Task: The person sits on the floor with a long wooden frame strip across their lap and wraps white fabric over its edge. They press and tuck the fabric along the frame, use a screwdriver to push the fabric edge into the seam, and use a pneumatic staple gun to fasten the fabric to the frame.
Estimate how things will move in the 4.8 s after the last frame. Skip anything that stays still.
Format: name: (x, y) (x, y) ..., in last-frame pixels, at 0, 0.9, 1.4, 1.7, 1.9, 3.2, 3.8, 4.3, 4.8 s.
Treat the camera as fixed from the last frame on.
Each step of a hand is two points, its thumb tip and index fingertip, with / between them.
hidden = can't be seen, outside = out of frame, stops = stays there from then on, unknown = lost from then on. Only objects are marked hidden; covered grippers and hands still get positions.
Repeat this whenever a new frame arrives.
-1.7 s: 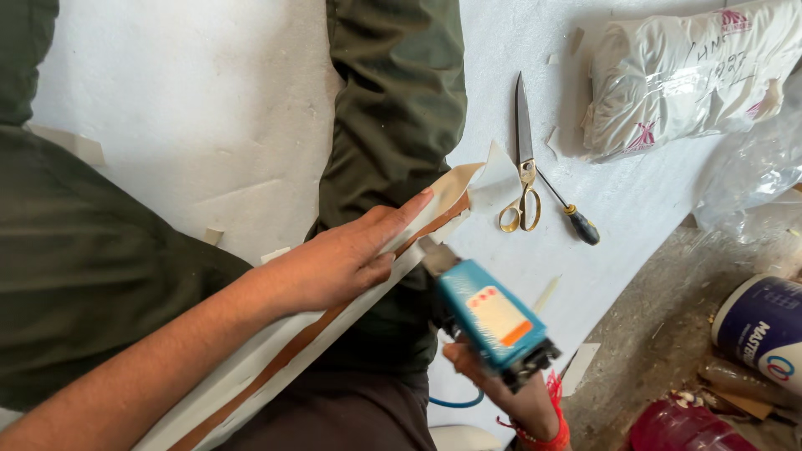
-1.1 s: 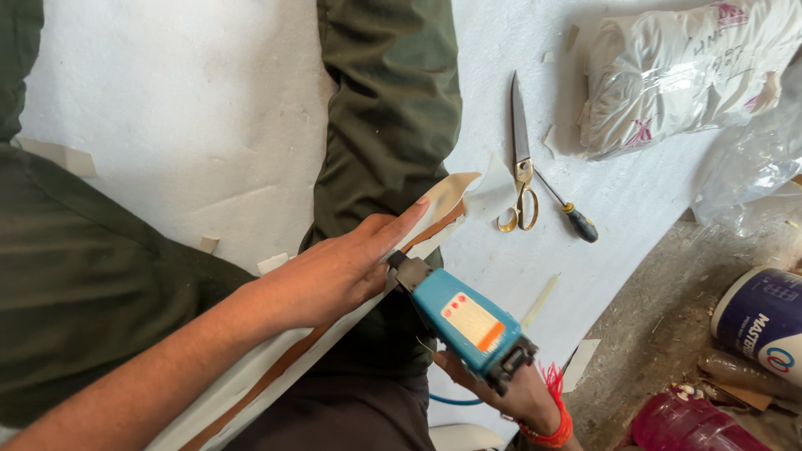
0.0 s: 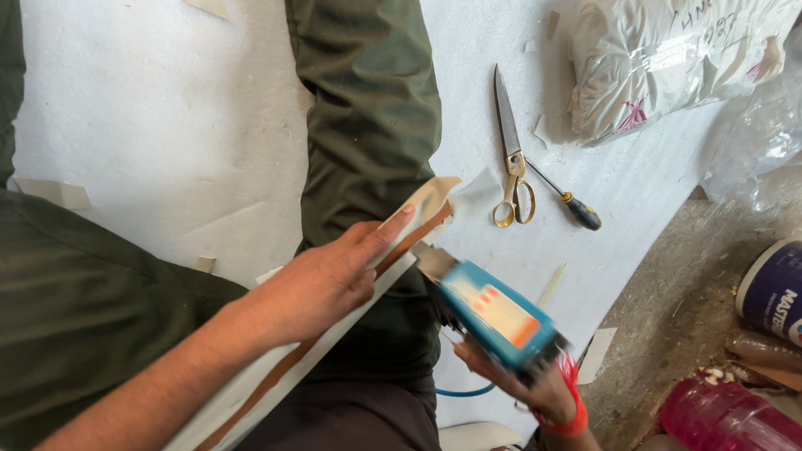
wooden frame strip wrapped in white fabric: (301, 353) (361, 313) (355, 305) (365, 290) (365, 292) (390, 274) (356, 280) (339, 283) (371, 265)
blue pneumatic staple gun: (493, 316) (462, 276) stops
left hand: (371, 282)/(407, 200) (323, 354)/(365, 278) (319, 348)/(348, 278) (347, 329)/(371, 255) (345, 324)/(383, 254) (330, 308)/(389, 252) (342, 311)/(376, 240) (338, 310)/(343, 254) (326, 308)/(376, 248)
right hand: (471, 363)/(474, 340) (413, 307)/(416, 280) (392, 289)/(388, 283) (395, 291)/(389, 278) (405, 291)/(398, 271) (364, 297)/(366, 276) (370, 281)/(372, 270) (371, 280)/(376, 266) (380, 279)/(383, 258)

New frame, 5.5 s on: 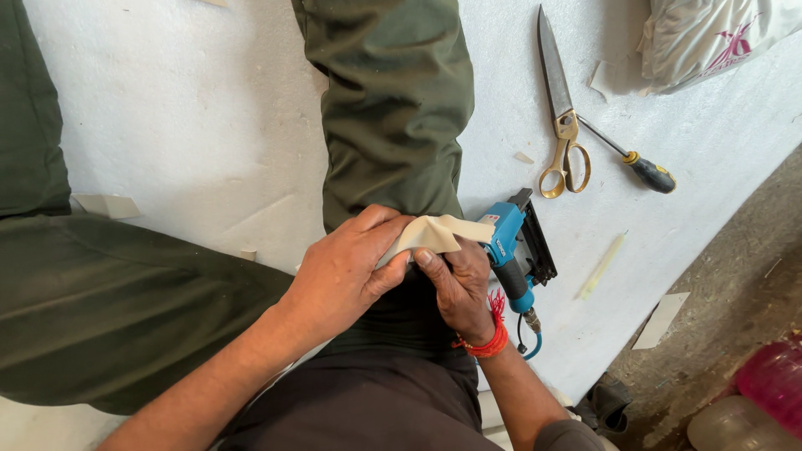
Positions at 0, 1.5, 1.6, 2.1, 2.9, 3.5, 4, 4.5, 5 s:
wooden frame strip wrapped in white fabric: (401, 246) (423, 247) (422, 248) (420, 274) (415, 275) (415, 280) (421, 278) (430, 274) (434, 265)
blue pneumatic staple gun: (514, 244) (495, 320) (494, 320) (535, 254) (519, 257) stops
left hand: (412, 260)/(417, 225) (414, 280)/(425, 223) (416, 278)/(425, 222) (417, 300)/(423, 245) (414, 295)/(440, 232) (419, 303)/(438, 243) (416, 309)/(437, 249) (407, 305)/(433, 256) (415, 284)/(446, 253)
right hand: (418, 248)/(415, 239) (470, 369)/(479, 361) (466, 364)/(478, 362) (512, 276)/(548, 247) (433, 267)/(431, 275) (438, 282)/(426, 285) (429, 280)/(426, 268) (420, 283)/(426, 271) (408, 289)/(428, 286)

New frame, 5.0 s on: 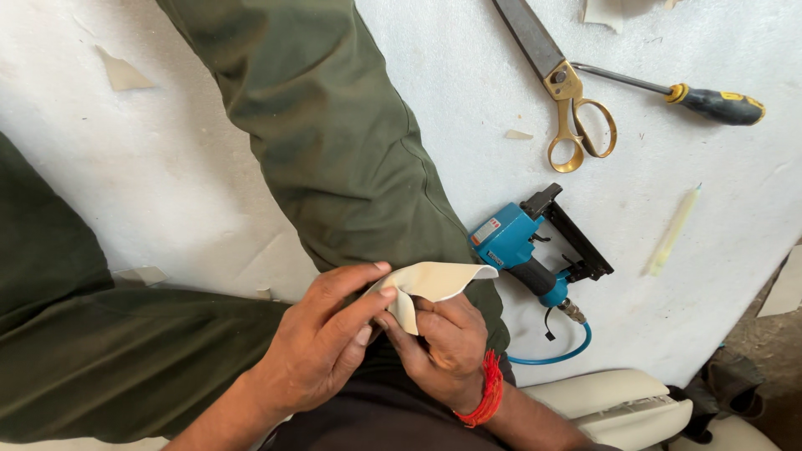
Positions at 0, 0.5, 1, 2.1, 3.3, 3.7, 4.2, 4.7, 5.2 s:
wooden frame strip wrapped in white fabric: (396, 293) (322, 364) (316, 364) (317, 372) (312, 388) (312, 388) (378, 313) (381, 305) (391, 303)
left hand: (373, 321)/(389, 288) (370, 314)/(382, 304) (358, 299)/(368, 304) (388, 318)/(398, 303) (388, 323)/(412, 292) (392, 319)/(414, 287) (379, 334)/(387, 265) (384, 330)/(389, 265) (385, 334)/(395, 276)
right hand: (381, 319)/(399, 313) (385, 325)/(398, 315) (369, 330)/(389, 314) (383, 325)/(395, 312) (395, 328)/(429, 301) (396, 323)/(423, 303) (397, 327)/(403, 322) (410, 296)/(419, 292) (412, 296)/(418, 291)

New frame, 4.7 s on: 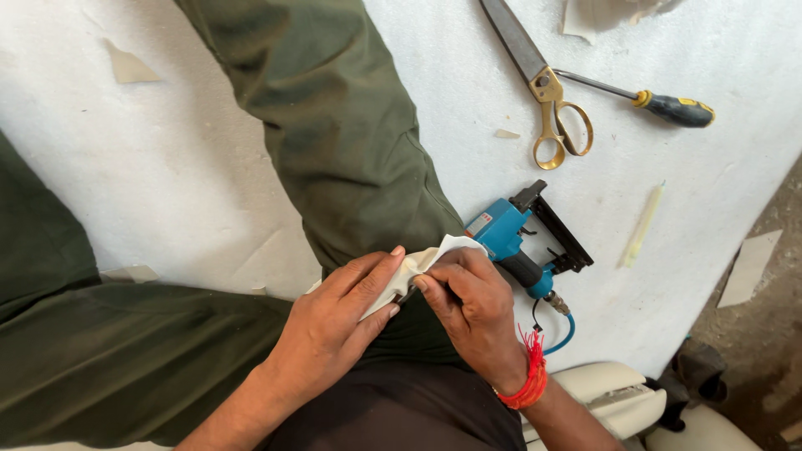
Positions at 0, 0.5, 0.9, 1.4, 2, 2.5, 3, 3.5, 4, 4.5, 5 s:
wooden frame strip wrapped in white fabric: (391, 288) (401, 286) (391, 293) (389, 292) (382, 292) (382, 281) (385, 290) (383, 292) (404, 278) (388, 289) (397, 293)
left hand: (393, 313)/(399, 249) (395, 316)/(407, 258) (390, 314)/(403, 258) (392, 315)/(401, 257) (395, 308)/(389, 253) (388, 309)/(403, 270) (384, 310)/(379, 256) (387, 307)/(383, 251) (388, 308)/(396, 259) (389, 308)/(395, 254) (395, 314)/(391, 277)
right hand: (418, 280)/(427, 275) (419, 280)/(425, 276) (403, 286)/(423, 278) (402, 287)/(417, 279) (413, 286)/(415, 283) (409, 277)/(408, 271) (407, 281)/(414, 275) (415, 289)/(418, 288) (401, 293)/(411, 282) (401, 293)/(415, 303) (416, 288)/(422, 288)

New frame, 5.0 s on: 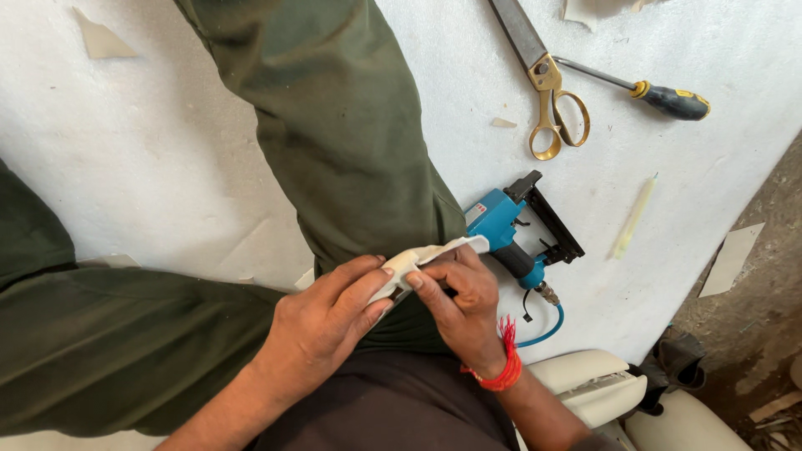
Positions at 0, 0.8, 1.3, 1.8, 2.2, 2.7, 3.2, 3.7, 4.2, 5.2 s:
wooden frame strip wrapped in white fabric: (391, 283) (394, 288) (396, 276) (387, 273) (400, 283) (399, 289) (407, 279) (257, 403) (236, 198) (332, 251)
left hand: (388, 305)/(385, 267) (380, 309)/(398, 255) (381, 308)/(392, 256) (381, 306)/(397, 260) (383, 310)/(396, 258) (389, 310)/(399, 264) (393, 317)/(392, 254) (384, 335)/(366, 270) (392, 284)/(404, 245) (434, 328)/(437, 324)
right hand: (410, 278)/(416, 278) (419, 285)/(414, 279) (393, 296)/(409, 298) (411, 278)/(399, 301) (411, 294)/(410, 313) (427, 290)/(420, 303) (448, 272)/(439, 279) (479, 251)/(469, 263) (511, 294)/(486, 305) (463, 328)/(442, 328)

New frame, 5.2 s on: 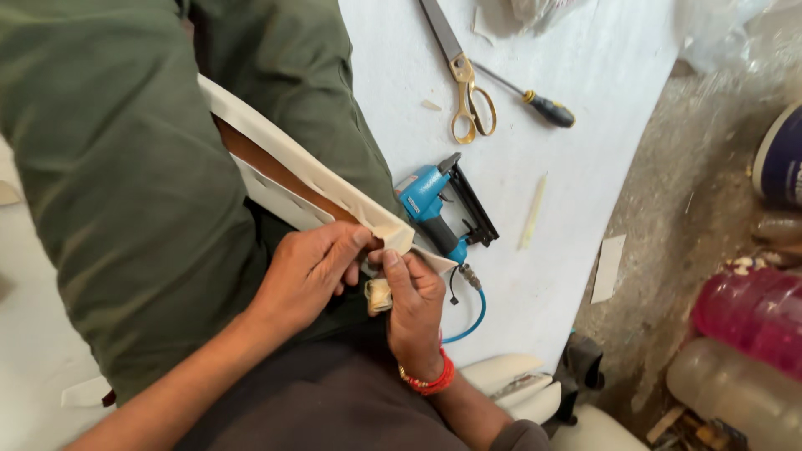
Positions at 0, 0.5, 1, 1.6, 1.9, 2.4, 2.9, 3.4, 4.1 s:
wooden frame strip wrapped in white fabric: (269, 163) (265, 161) (269, 167) (266, 181) (270, 171) (265, 180) (268, 183) (279, 179) (283, 185)
blue pneumatic staple gun: (441, 204) (441, 204) (441, 204) (441, 204) (441, 204) (441, 204) (438, 197) (543, 177) (698, 24)
left hand: (366, 237)/(369, 249) (391, 243)/(385, 266) (404, 248)/(374, 276) (368, 267)/(352, 296) (342, 269)/(346, 285) (379, 264)/(350, 285) (373, 264)/(352, 287) (374, 259)/(364, 284) (376, 272)/(357, 293)
right hand: (392, 259)/(372, 265) (412, 300)/(404, 294) (407, 260)/(415, 246) (393, 285)/(397, 275) (399, 274)/(405, 267) (399, 276)/(402, 268) (423, 232)/(447, 194) (520, 202)/(527, 200) (709, 99)/outside

